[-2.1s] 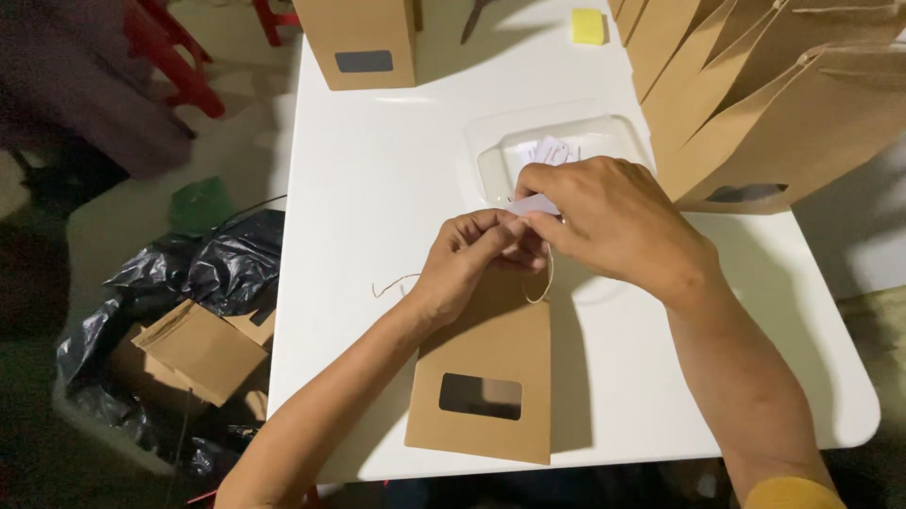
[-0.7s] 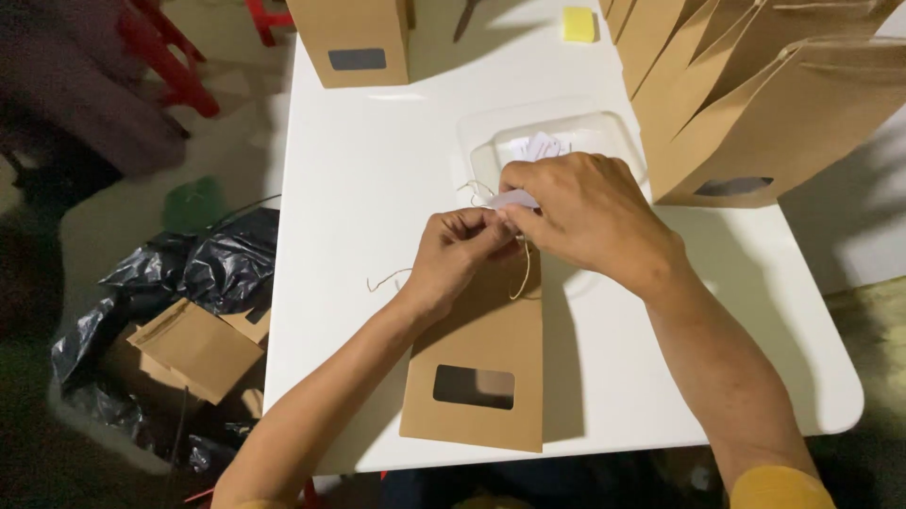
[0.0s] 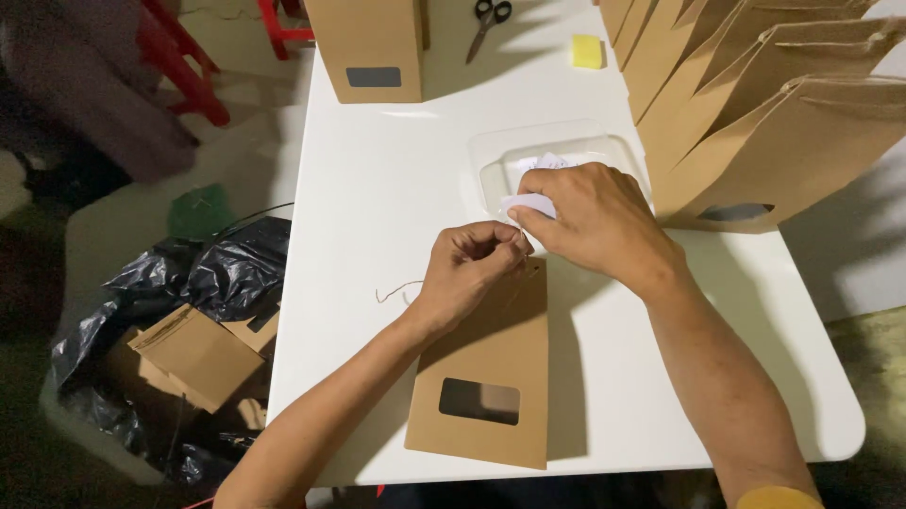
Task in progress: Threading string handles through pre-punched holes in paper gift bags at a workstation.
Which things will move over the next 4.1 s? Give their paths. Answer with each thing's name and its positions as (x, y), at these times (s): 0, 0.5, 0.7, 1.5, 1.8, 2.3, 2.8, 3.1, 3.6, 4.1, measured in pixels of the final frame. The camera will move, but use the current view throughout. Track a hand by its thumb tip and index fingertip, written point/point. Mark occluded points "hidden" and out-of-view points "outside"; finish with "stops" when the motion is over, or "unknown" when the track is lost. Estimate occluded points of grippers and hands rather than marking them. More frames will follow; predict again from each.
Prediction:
twine string handle: (527, 254) (554, 249) (562, 282) (515, 258) (523, 247) (537, 278) (519, 242) (522, 232) (510, 249) (521, 238)
small white paper tag: (528, 205) (587, 154) (575, 170) (497, 199) (519, 186) (571, 128) (536, 193) hidden hidden hidden
left hand: (532, 253)/(534, 258) (543, 294)/(549, 290) (508, 237)/(540, 221) (496, 204)/(506, 211) (523, 238)/(521, 243) (529, 259)/(527, 262) (513, 237)/(514, 238) (528, 250)/(533, 251) (495, 219)/(507, 200) (477, 206)/(478, 212)
right hand: (522, 212)/(522, 204) (564, 155)/(570, 159) (552, 175)/(559, 177) (504, 204)/(492, 211) (520, 183)/(515, 187) (587, 125)/(579, 129) (551, 137)/(555, 181) (509, 178)/(507, 189) (526, 232)/(507, 242) (497, 212)/(500, 215)

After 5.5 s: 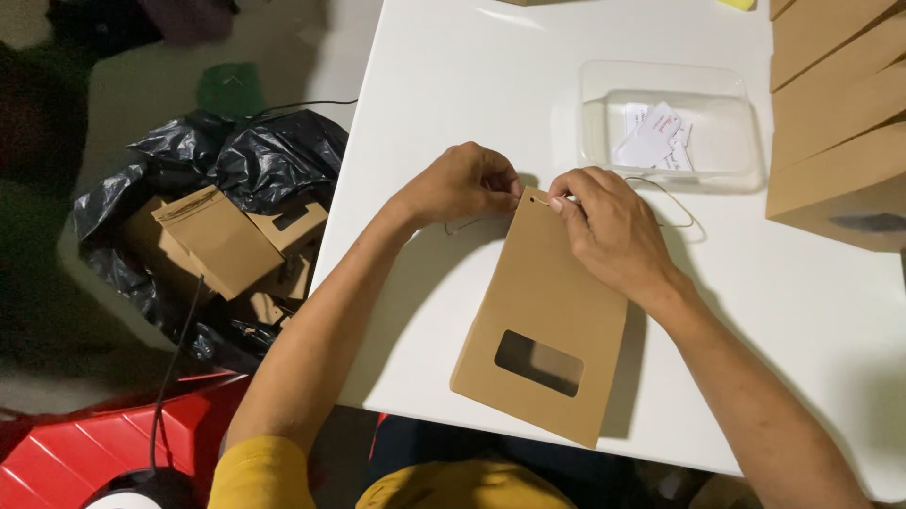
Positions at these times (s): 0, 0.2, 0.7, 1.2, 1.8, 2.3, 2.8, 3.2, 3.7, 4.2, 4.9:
brown paper gift bag with window: (549, 314) (549, 316) (533, 326) (521, 310) (518, 308) (524, 309) (522, 320) (522, 327) (521, 330) (518, 335) (523, 328)
twine string handle: (665, 195) (673, 196) (679, 226) (601, 203) (599, 203) (683, 248) (693, 247) (694, 241) (699, 244) (700, 261) (699, 260)
left hand: (515, 206)/(516, 201) (515, 202)/(517, 205) (549, 228)/(532, 224) (551, 219)/(542, 212) (562, 217)/(551, 206) (552, 206)/(546, 202) (540, 212)/(539, 217) (536, 226)/(536, 219) (540, 221)/(537, 215) (551, 232)/(544, 222) (537, 213)/(541, 207)
right hand: (557, 204)/(554, 200) (557, 204)/(555, 199) (567, 207)/(564, 202) (576, 203)/(575, 198) (576, 203)/(573, 196) (571, 202)/(567, 194) (566, 219)/(565, 216) (563, 227)/(564, 225) (568, 227)/(568, 228) (573, 233)/(573, 234) (539, 249)/(563, 197)

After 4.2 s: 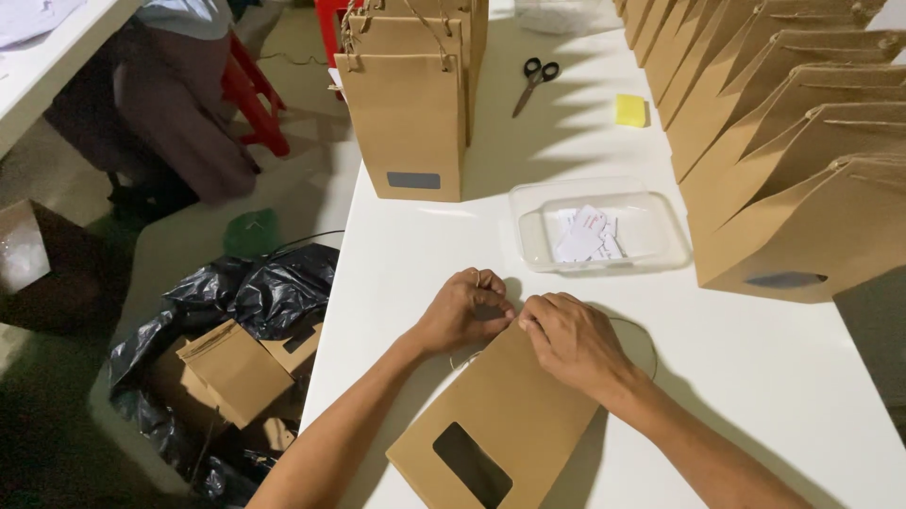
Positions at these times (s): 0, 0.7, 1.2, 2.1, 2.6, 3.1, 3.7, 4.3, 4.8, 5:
twine string handle: (644, 332) (644, 331) (476, 272) (515, 308) (481, 330) (613, 339) (509, 300) (497, 297) (501, 296) (516, 282)
left hand: (513, 324)/(507, 316) (498, 309)/(500, 304) (444, 246)/(447, 246) (431, 226)/(458, 234) (418, 267)/(472, 233) (452, 302)/(475, 231) (499, 272)/(498, 276) (497, 274)/(499, 268) (492, 276)/(499, 275) (511, 288)/(522, 280)
right hand: (530, 323)/(532, 324) (494, 342)/(511, 294) (499, 352)/(514, 317) (516, 268)/(516, 254) (494, 308)/(484, 283) (498, 317)/(480, 307) (515, 270)/(509, 266) (503, 271)/(506, 253) (498, 268)/(505, 256) (525, 243)/(532, 237)

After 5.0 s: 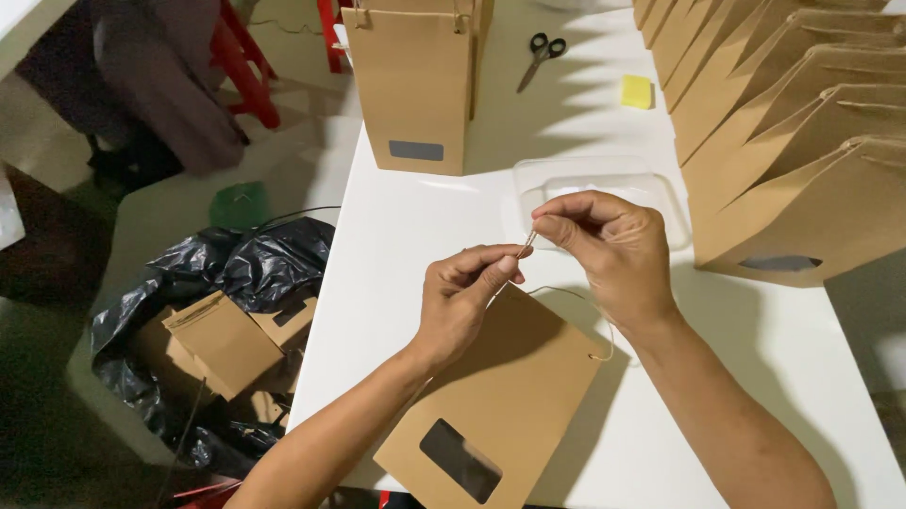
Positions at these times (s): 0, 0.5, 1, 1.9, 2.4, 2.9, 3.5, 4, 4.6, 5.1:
twine string handle: (521, 254) (513, 252) (490, 250) (493, 283) (486, 267) (489, 258) (500, 267) stops
left hand: (515, 261)/(527, 253) (509, 256)/(509, 238) (492, 252)/(499, 272) (494, 248)/(505, 257) (481, 275)/(488, 274) (491, 253)/(485, 248) (493, 258)/(497, 257) (497, 260)/(501, 265) (493, 255)/(497, 258) (494, 252)/(496, 246)
right hand: (533, 215)/(540, 209) (521, 230)/(528, 222) (496, 262)/(497, 259) (505, 278)/(499, 281) (490, 271)/(490, 264) (498, 252)/(499, 250) (508, 243)/(508, 244) (510, 251)/(507, 245) (505, 250)/(503, 245) (502, 260)/(504, 246)

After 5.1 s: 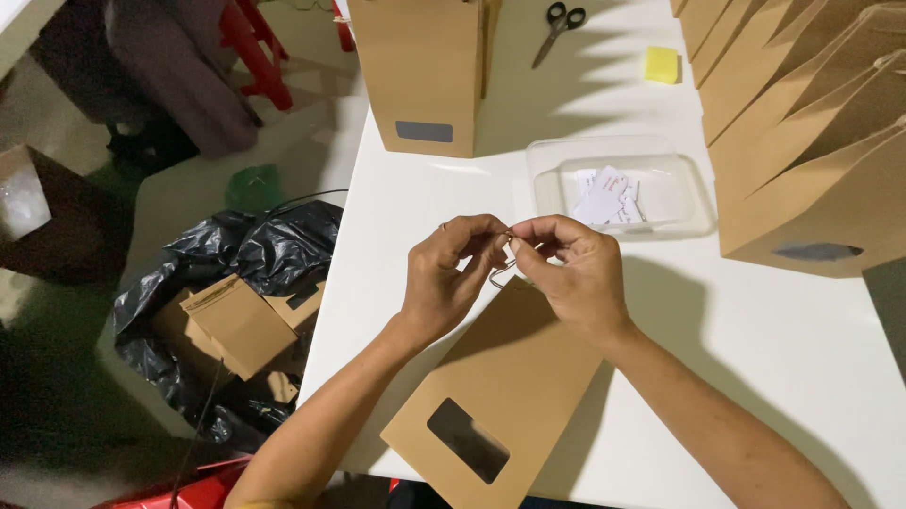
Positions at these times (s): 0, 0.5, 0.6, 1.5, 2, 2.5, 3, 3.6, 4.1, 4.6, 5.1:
brown paper gift bag with window: (500, 393) (500, 393) (500, 393) (500, 393) (500, 393) (500, 393) (500, 393) (504, 439) outside (498, 444) (512, 450)
twine string handle: (504, 260) (508, 258) (509, 261) (511, 259) (516, 260) (542, 268) (530, 261) (542, 311) (538, 345) (555, 328) (538, 353)
left hand: (501, 241)/(504, 234) (503, 242)/(502, 229) (500, 242)/(496, 223) (500, 242)/(505, 231) (497, 241)/(498, 240) (494, 236)/(495, 238) (507, 246)/(506, 242) (560, 349)/(516, 355) (609, 507)/outside (462, 344)/(466, 349) (473, 339)/(481, 350)
right hand: (510, 248)/(513, 234) (501, 249)/(492, 241) (506, 249)/(498, 242) (511, 241)/(511, 230) (521, 247)/(512, 236) (543, 235)/(514, 236) (517, 257)/(508, 235) (522, 283)/(515, 280) (441, 206)/(436, 197) (643, 290)/(640, 285) (589, 377)/(564, 378)

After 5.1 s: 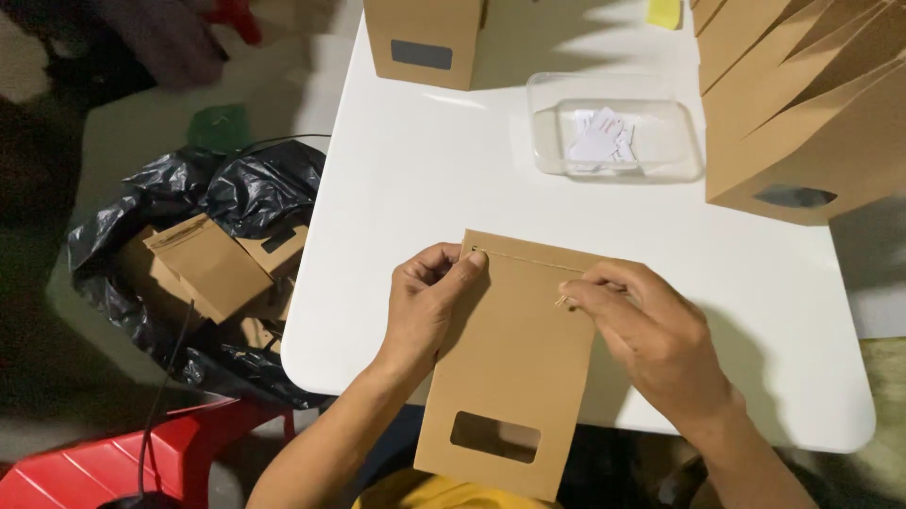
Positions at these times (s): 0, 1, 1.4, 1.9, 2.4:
brown paper gift bag with window: (512, 361) (515, 373) (520, 365) (516, 334) (542, 326)
twine string handle: (545, 266) (528, 279) (522, 268) (522, 231) (560, 260)
left hand: (479, 255)/(485, 267) (498, 265)/(494, 273) (492, 262)/(489, 272) (461, 233)/(457, 245) (492, 261)/(488, 259)
right hand: (592, 289)/(570, 287) (558, 293)/(553, 283) (553, 272)/(550, 270) (613, 301)/(611, 260) (579, 381)/(576, 333)

